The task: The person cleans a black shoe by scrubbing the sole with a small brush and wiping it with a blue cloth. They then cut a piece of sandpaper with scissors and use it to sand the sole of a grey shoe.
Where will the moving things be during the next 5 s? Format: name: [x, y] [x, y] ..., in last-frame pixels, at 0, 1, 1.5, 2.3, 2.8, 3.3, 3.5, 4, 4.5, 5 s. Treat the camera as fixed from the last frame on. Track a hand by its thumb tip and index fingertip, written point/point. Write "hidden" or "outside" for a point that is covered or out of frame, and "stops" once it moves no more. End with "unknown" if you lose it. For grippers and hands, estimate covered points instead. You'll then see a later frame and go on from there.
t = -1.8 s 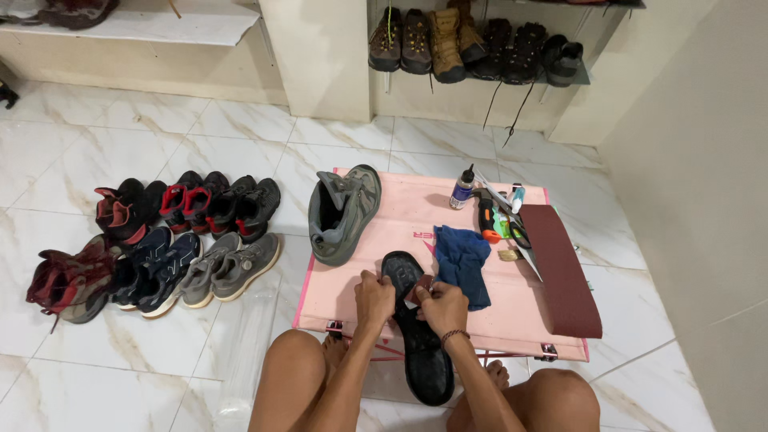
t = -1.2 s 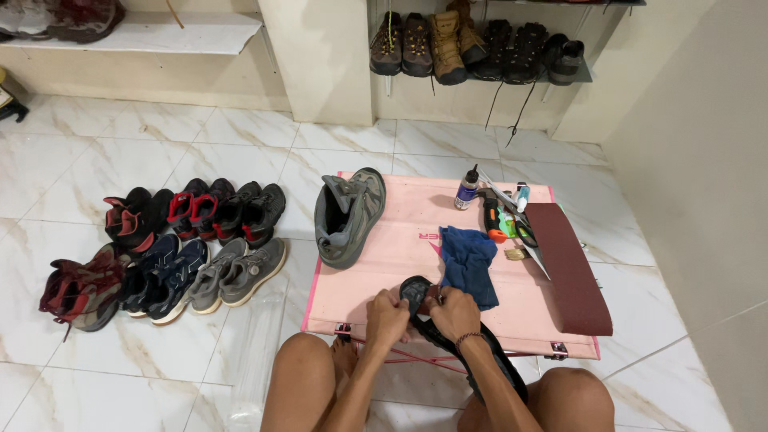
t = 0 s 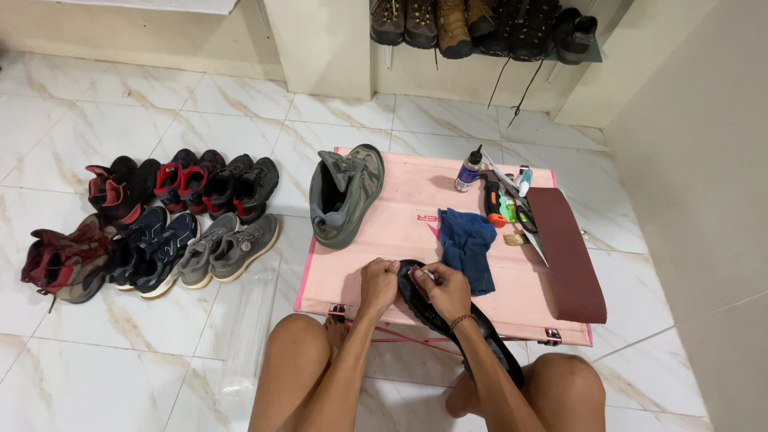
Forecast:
black shoe sole: [456, 324] [463, 331] [464, 332] [436, 307] [440, 303] [460, 307] [458, 303] [463, 307] stops
small piece of sandpaper: [422, 277] [411, 283] [412, 281] hidden hidden [420, 247] [419, 250] [416, 257] [413, 270] [416, 272]
left hand: [396, 261]/[399, 276] [393, 269]/[398, 275] [400, 266]/[406, 272] [417, 231]/[424, 242] [416, 232]/[425, 241] [413, 234]/[420, 241] [414, 233]/[421, 241] [409, 237]/[414, 247] [403, 240]/[408, 247] [407, 244]/[411, 251]
right hand: [416, 275]/[418, 274] [415, 270]/[420, 279] [426, 263]/[428, 271] [442, 233]/[446, 239] [442, 230]/[448, 236] [436, 234]/[440, 241] [436, 234]/[440, 240] [429, 242]/[431, 248] [422, 252]/[422, 258] [423, 253]/[424, 261]

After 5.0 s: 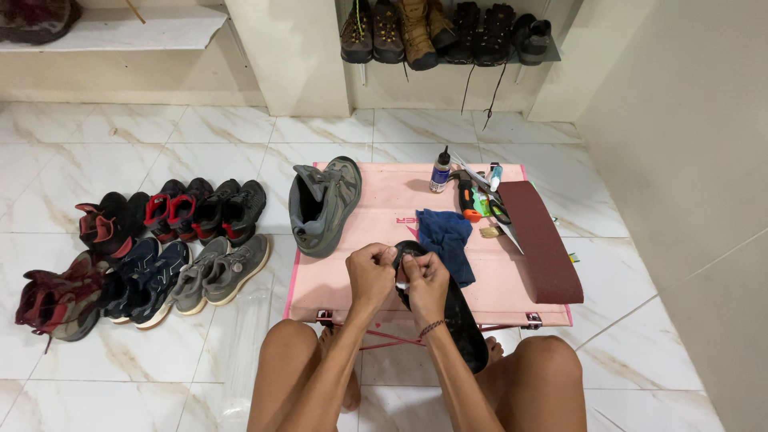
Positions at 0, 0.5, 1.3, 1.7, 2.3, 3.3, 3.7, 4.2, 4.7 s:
black shoe sole: [450, 307] [449, 308] [421, 310] [416, 311] [421, 338] [431, 286] [431, 282] [430, 273] [421, 286]
small piece of sandpaper: [402, 276] [403, 270] [455, 253] hidden hidden hidden hidden hidden [442, 260]
left hand: [391, 250]/[395, 256] [392, 252]/[396, 260] [385, 251]/[389, 259] [400, 245]/[402, 253] [421, 258]/[416, 256] [419, 309]/[421, 262] [412, 276]/[418, 264] [395, 264]/[403, 272] [394, 270]/[392, 262]
right hand: [407, 257]/[409, 265] [409, 255]/[410, 263] [456, 239]/[458, 247] [411, 262]/[413, 246] [423, 251]/[417, 256] [489, 228]/[469, 233] [492, 231]/[471, 231] [500, 234]/[490, 238] [435, 260]/[433, 251]

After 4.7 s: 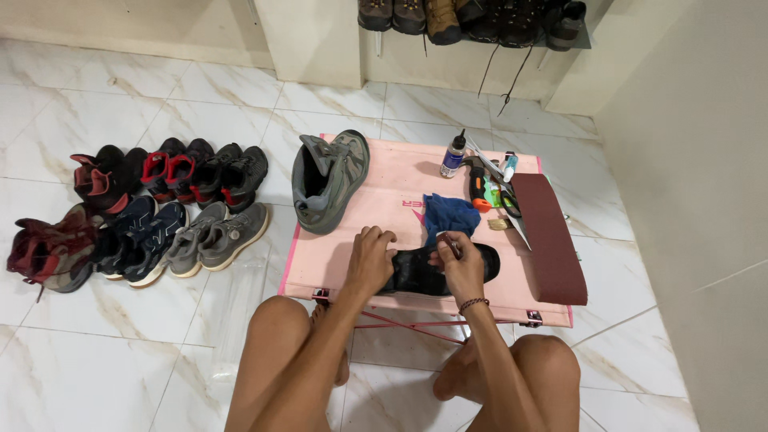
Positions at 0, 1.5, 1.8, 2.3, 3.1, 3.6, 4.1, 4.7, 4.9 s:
small piece of sandpaper: [446, 245] [432, 253] [417, 244] [417, 241] [420, 243] [420, 251] [420, 250] stops
left hand: [396, 251]/[394, 243] [425, 283]/[410, 241] [419, 287]/[405, 242] [413, 283]/[403, 240] [417, 288]/[406, 247] [412, 293]/[406, 249] [421, 294]/[406, 250] stops
right hand: [440, 244]/[438, 235] [433, 257]/[438, 251] [418, 240]/[424, 238] [419, 243]/[426, 241] [422, 245]/[429, 244] [426, 252]/[427, 256] [424, 249]/[428, 249] [418, 246]/[425, 244] [418, 243]/[424, 241]

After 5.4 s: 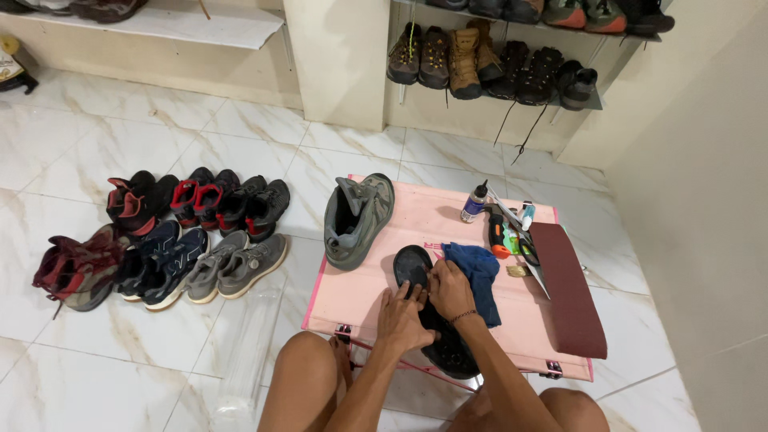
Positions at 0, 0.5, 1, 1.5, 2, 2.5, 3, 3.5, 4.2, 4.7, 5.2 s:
small piece of sandpaper: [435, 282] [434, 281] [433, 279] [486, 270] [466, 282] [438, 293] [440, 290] [436, 286] [457, 272] [461, 286] [446, 294]
left hand: [437, 335]/[425, 292] [440, 339]/[427, 294] [440, 338]/[426, 294] [438, 337]/[427, 292] [442, 326]/[440, 297] [437, 332]/[439, 329] [435, 333]/[429, 325] stops
right hand: [431, 275]/[435, 274] [438, 280]/[440, 282] [435, 277]/[440, 281] [485, 268]/[492, 276] [465, 279]/[473, 284] [441, 286]/[447, 289] [440, 286]/[446, 290] [430, 285]/[440, 285] [467, 268]/[460, 267] [458, 287]/[466, 261] [437, 292]/[445, 291]

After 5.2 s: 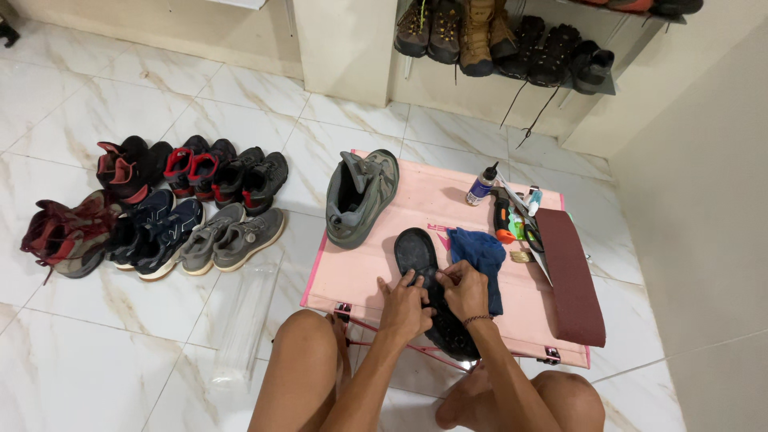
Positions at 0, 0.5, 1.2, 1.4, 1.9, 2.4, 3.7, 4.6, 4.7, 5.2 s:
small piece of sandpaper: [445, 277] [444, 276] [438, 269] [438, 272] [472, 272] [447, 278] [436, 270] [432, 258] [436, 269] [438, 268]
left hand: [434, 312]/[429, 304] [433, 312]/[429, 305] [432, 312]/[430, 304] [430, 313]/[427, 306] [413, 289]/[427, 277] [439, 298]/[425, 261] [425, 304]/[421, 269] [412, 308]/[423, 272] stops
right hand: [436, 274]/[444, 274] [438, 276]/[445, 276] [433, 267]/[441, 268] [434, 269]/[442, 269] [471, 258]/[475, 263] [445, 272]/[451, 269] [432, 267]/[444, 270] [435, 259]/[440, 264] [439, 268]/[444, 274] [433, 267]/[443, 270]

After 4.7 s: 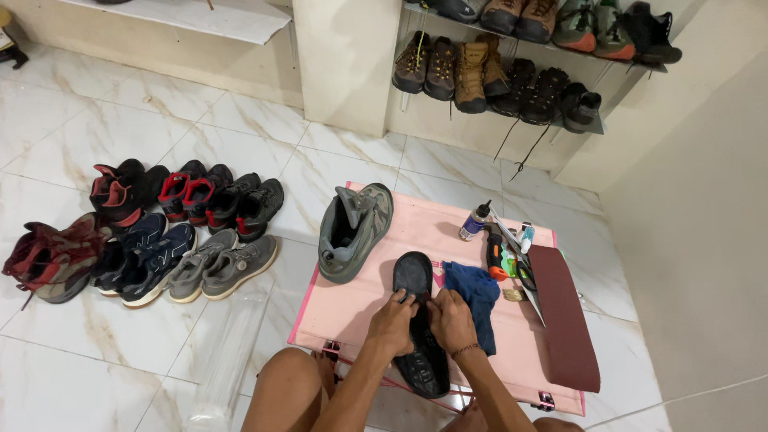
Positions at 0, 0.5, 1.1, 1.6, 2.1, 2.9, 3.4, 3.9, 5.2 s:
small piece of sandpaper: [431, 302] [433, 301] [429, 283] [455, 290] [485, 297] [463, 298] [459, 299] [442, 302] [435, 287]
left hand: [405, 343]/[416, 303] [409, 347]/[418, 305] [407, 342]/[418, 307] [412, 347]/[419, 310] [413, 345]/[423, 296] [417, 344]/[431, 305] [418, 342]/[430, 301] [416, 344]/[429, 301] [413, 357]/[413, 343]
right hand: [433, 302]/[438, 308] [428, 300]/[437, 303] [426, 281]/[436, 286] [425, 282]/[434, 285] [493, 288]/[503, 300] [467, 288]/[476, 296] [460, 291]/[469, 299] [443, 298]/[451, 299] [438, 289]/[438, 291]

